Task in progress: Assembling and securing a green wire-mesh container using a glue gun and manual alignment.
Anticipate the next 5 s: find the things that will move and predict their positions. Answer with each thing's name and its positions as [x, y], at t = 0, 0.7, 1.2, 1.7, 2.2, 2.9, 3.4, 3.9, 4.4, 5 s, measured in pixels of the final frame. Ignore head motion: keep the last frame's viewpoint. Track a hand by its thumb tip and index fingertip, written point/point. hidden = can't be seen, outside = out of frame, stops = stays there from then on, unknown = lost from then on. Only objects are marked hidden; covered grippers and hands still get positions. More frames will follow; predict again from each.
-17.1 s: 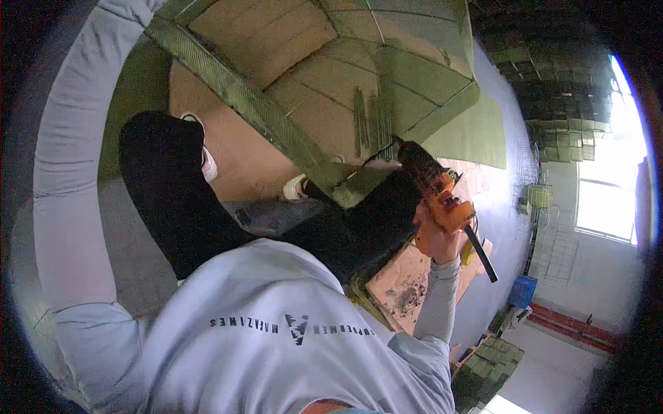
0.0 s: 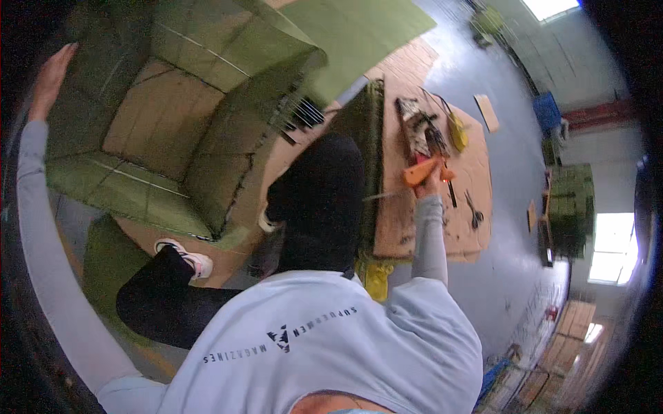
green wire-mesh container: [174, 119] [182, 103] [171, 83] [163, 92] [159, 136] [154, 158] [164, 162] [137, 158] stops
orange glue gun: [423, 145] [409, 162] stops
left hand: [68, 53]/[68, 44] [86, 36]/[86, 32] [43, 132]/[59, 125] [62, 169]/[86, 143] [89, 263]/[104, 224] [75, 291]/[73, 273] [72, 271]/[74, 258] [84, 275]/[88, 258] [160, 306]/[145, 251] [188, 265]/[157, 235]
right hand: [440, 161]/[427, 159] [329, 29]/[314, 36] [259, 13]/[260, 9] [247, 17]/[247, 15] [237, 16]/[228, 19] [392, 124]/[389, 134] [394, 268]/[381, 280] [397, 277]/[398, 275] [335, 169]/[325, 154] [187, 234]/[176, 216]

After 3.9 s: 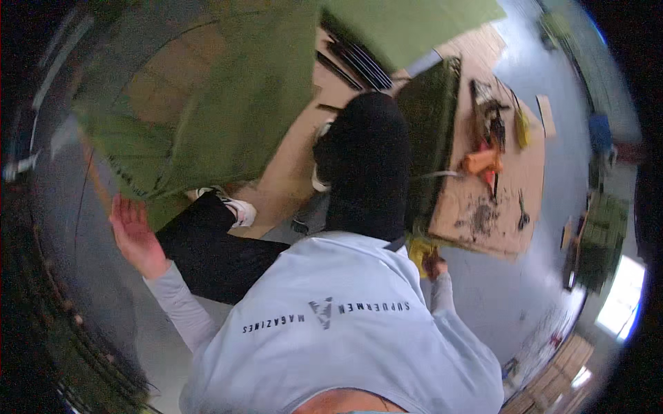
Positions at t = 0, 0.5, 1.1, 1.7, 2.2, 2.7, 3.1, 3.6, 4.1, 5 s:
green wire-mesh container: [205, 103] [205, 103] [205, 103] [205, 103] [183, 78] [183, 84] [190, 81] [179, 88] stops
left hand: [111, 220]/[118, 202] [207, 262]/[195, 197] [252, 217]/[219, 179] [152, 207]/[145, 194] [152, 206]/[146, 199] [154, 186]/[145, 182] [162, 179]/[154, 177] [162, 180]/[154, 179] [160, 174]/[156, 175] [128, 209]/[119, 206]
right hand: [431, 257]/[432, 256] [414, 137]/[404, 120] [255, 181]/[241, 160] [180, 30]/[179, 26] outside outside outside [253, 171]/[212, 169] [207, 157]/[172, 153] [198, 173]/[168, 166]

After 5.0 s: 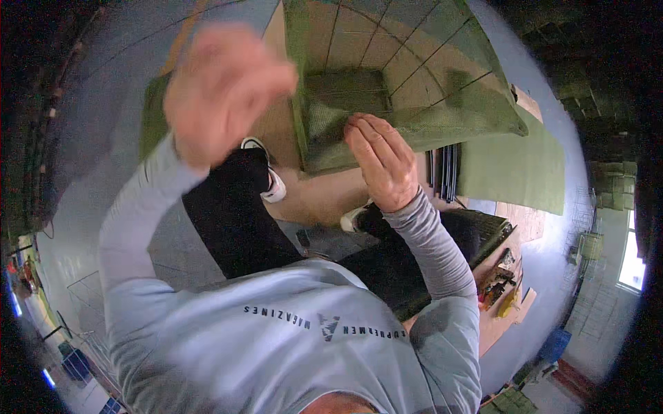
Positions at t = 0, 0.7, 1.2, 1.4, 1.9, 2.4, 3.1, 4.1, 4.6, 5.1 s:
green wire-mesh container: [385, 83] [378, 76] [382, 82] [386, 87] [381, 96] [388, 99] [401, 89] [400, 86] [391, 85] [397, 89]
left hand: [287, 108]/[295, 99] [292, 151]/[309, 129] [310, 145]/[308, 138] [315, 143]/[309, 140] [313, 140]/[315, 130] [319, 129]/[316, 127] [334, 133]/[325, 134] [373, 132]/[352, 130] [359, 127]/[368, 115] [381, 132]/[394, 113]
right hand: [356, 155]/[353, 127] [356, 151]/[353, 127] [356, 145]/[347, 126] [352, 149]/[341, 133] [346, 126]/[336, 119] [356, 140]/[349, 120] [398, 135]/[406, 114] [434, 131]/[441, 116] [404, 110]/[409, 111] [418, 130]/[412, 113]

